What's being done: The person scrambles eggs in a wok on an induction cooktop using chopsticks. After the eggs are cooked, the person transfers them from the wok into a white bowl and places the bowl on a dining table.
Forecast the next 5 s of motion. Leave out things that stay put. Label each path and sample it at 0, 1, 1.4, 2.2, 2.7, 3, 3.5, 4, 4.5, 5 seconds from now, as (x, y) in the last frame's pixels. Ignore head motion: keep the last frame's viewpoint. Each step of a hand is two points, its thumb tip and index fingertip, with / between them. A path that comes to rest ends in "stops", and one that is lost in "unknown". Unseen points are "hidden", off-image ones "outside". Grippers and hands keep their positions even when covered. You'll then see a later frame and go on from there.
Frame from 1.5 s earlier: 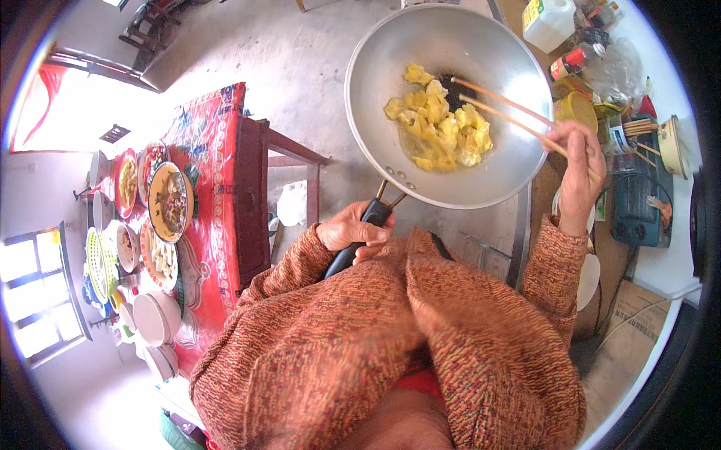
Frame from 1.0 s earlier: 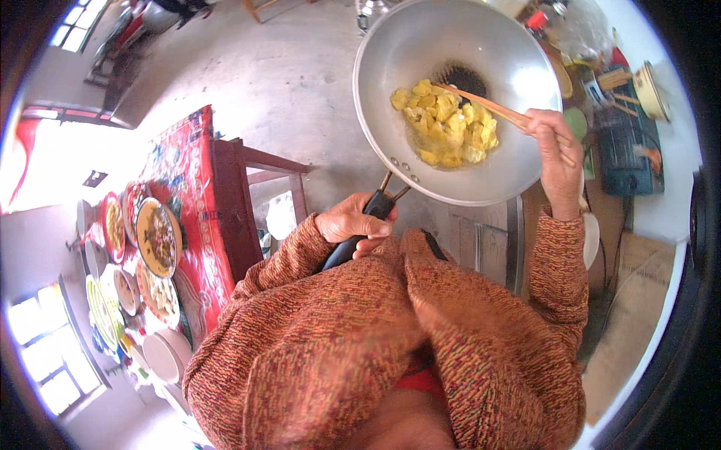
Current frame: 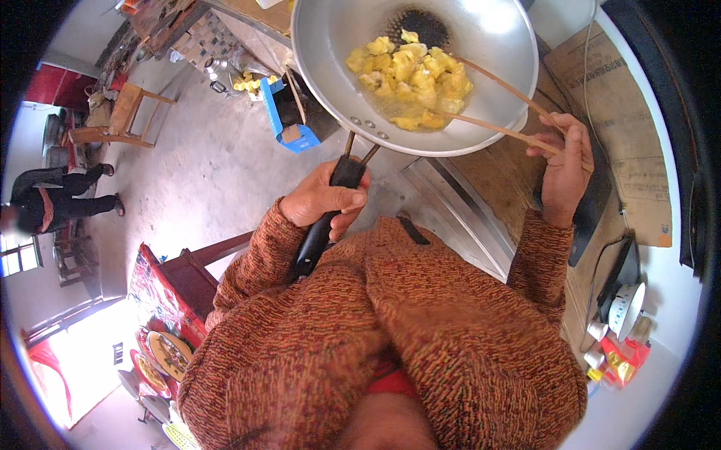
silver wok with black handle: (413, 62) (470, 49) (479, 36) (490, 35) (490, 34) (496, 33) (497, 33) (508, 36) (513, 41) (519, 47)
pair of wooden chopsticks: (513, 112) (547, 115) (546, 105) (551, 125) (546, 135) (542, 120) (539, 97) (532, 103) (536, 113) (547, 113)
scrambled eggs: (410, 79) (465, 70) (474, 68) (484, 78) (484, 84) (486, 86) (487, 95) (491, 107) stops
left hand: (364, 197)/(363, 188) (446, 152)/(437, 144) (451, 137)/(443, 130) (456, 138)/(446, 125) (447, 140)/(439, 123) (446, 140)/(436, 122) (445, 141)/(433, 121) (441, 140)/(434, 114) stops
right hand: (576, 128)/(556, 120) (580, 126)/(565, 125) (582, 124)/(568, 124) (587, 147)/(574, 141) (587, 154)/(574, 156) (586, 132)/(571, 131) (581, 124)/(567, 122) (576, 128)/(560, 126) (570, 129)/(556, 124) (577, 126)/(561, 122)

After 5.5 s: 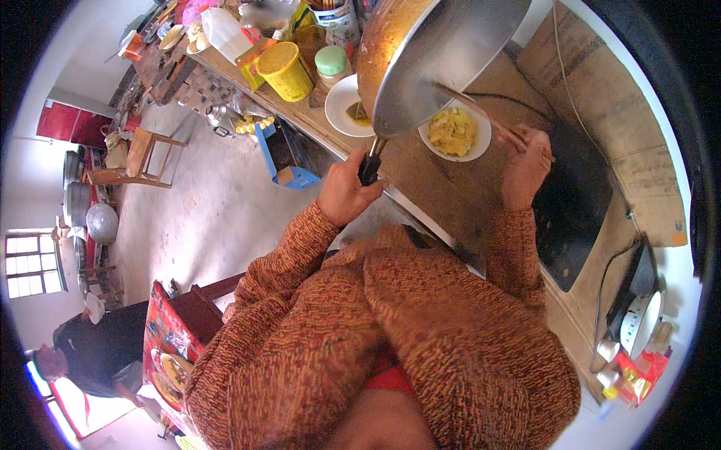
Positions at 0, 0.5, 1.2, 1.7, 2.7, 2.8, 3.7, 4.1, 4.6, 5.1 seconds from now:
silver wok with black handle: (439, 56) (422, 42) (398, 38) (405, 33) (375, 33) (386, 36) (422, 48) (558, 117) (591, 167) (573, 154)
pair of wooden chopsticks: (487, 116) (506, 50) (477, 116) (486, 86) (491, 140) (491, 143) (543, 158) (610, 262) (605, 296) (615, 257)
left hand: (382, 184)/(369, 159) (375, 189)/(365, 171) (367, 184)/(355, 168) (373, 188)/(363, 172) (363, 177)/(358, 163) (364, 176)/(364, 163) (390, 172)/(390, 162) (505, 205)/(503, 200) (557, 236)/(549, 237) (561, 231)/(547, 246)
right hand: (543, 133)/(527, 131) (574, 96)/(553, 89) (529, 122)/(513, 121) (539, 112)/(518, 103) (539, 180)/(525, 180) (538, 184)/(524, 185) (570, 210)/(559, 213) (606, 298)/(596, 296) (598, 326)/(589, 324) (605, 282)/(596, 275)

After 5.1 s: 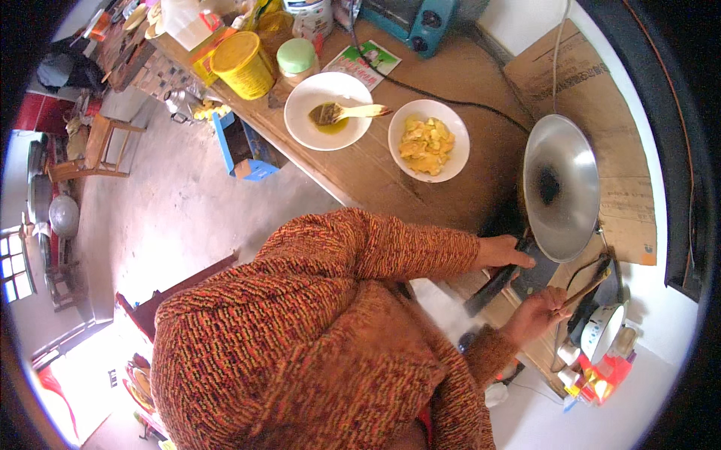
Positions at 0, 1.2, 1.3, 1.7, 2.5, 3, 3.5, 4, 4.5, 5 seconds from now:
silver wok with black handle: (559, 188) (555, 228) stops
pair of wooden chopsticks: (584, 291) (529, 196) (515, 185) (478, 175) (330, 153) (189, 145) (143, 200) (126, 211) (107, 229) (89, 268)
white bowl: (428, 141) (436, 145) (418, 149) (383, 201) (259, 207) (155, 227) (130, 266) (111, 283) (97, 291) (103, 334)
scrambled eggs: (426, 145) (432, 148) (415, 154) (382, 204) (261, 208) (160, 227) (135, 263) (114, 280) (101, 288) (105, 331)
left hand: (533, 262)/(517, 273) (421, 174)/(422, 164) (418, 181)/(421, 168) (370, 208)/(377, 200) (272, 228)/(272, 205) (185, 245)/(188, 224) (162, 278)/(160, 261) (141, 288)/(137, 276) (128, 295)/(123, 286) (125, 327)/(124, 325)
right hand: (571, 313)/(563, 306) (561, 257)/(547, 240) (559, 257)/(550, 235) (552, 239)/(527, 228) (424, 172)/(404, 162) (221, 124)/(223, 134) (143, 157)/(153, 170) (115, 167)/(126, 180) (96, 181)/(104, 190) (70, 234)/(77, 241)

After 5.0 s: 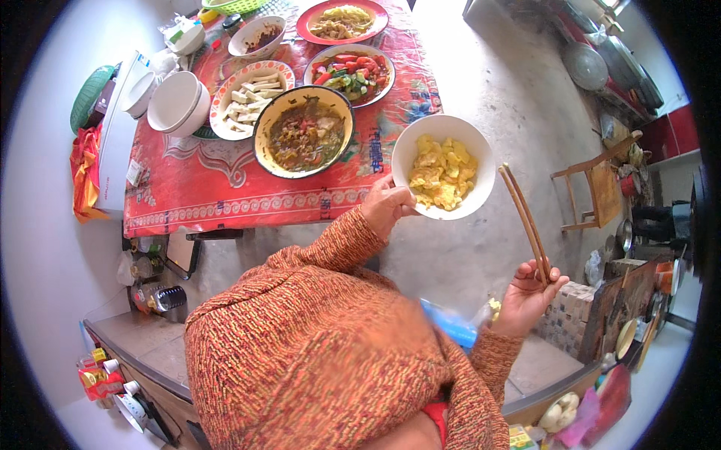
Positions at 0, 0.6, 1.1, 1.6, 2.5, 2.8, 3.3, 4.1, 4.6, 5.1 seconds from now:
pair of wooden chopsticks: (525, 225) (546, 157) (535, 117) (486, 87) (515, 44) (520, 39) (509, 36) (496, 45) (475, 49) (409, 62)
white bowl: (444, 166) (427, 113) (412, 111) (419, 125) outside (286, 4) (280, 15) outside stops
scrambled eggs: (443, 173) (427, 120) (412, 118) (421, 131) outside (286, 9) (283, 20) outside stops
left hand: (414, 193)/(422, 179) (416, 141)/(416, 129) (410, 138)/(398, 125) (427, 153)/(407, 144) outside/(324, 2) (280, 9)/(281, 14) (277, 20)/(272, 25) outside (324, 213)/(314, 221) (305, 172)/(290, 176)
right hand: (566, 283)/(551, 279) (588, 194)/(578, 195) (580, 137)/(574, 141) (535, 66)/(529, 74) (552, 51)/(548, 52) (556, 45)/(550, 46) (544, 40)/(539, 41) (532, 49)/(529, 51) (512, 44)/(512, 49) (458, 27)/(454, 38)

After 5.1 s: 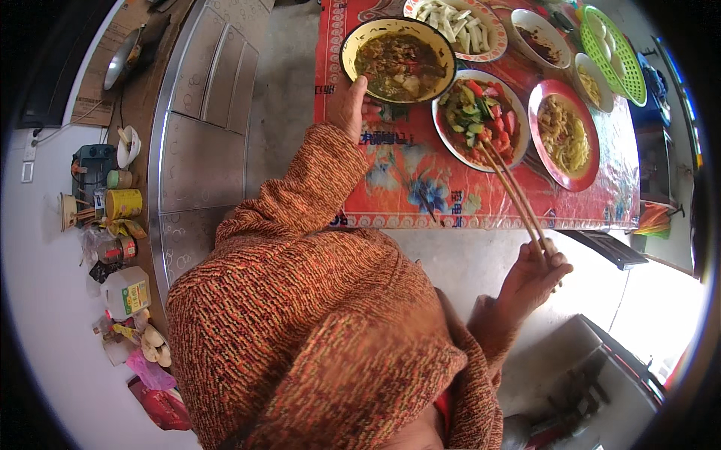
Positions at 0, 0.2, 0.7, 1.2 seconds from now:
pair of wooden chopsticks: (518, 205) (502, 157) (454, 101) (462, 108)
left hand: (359, 76)/(364, 73) (360, 81)/(365, 71) (363, 81)/(365, 64) (345, 78)/(346, 67)
right hand: (570, 270)/(553, 261) (580, 217)/(557, 206) (473, 115)/(478, 107) (487, 216)/(485, 206)

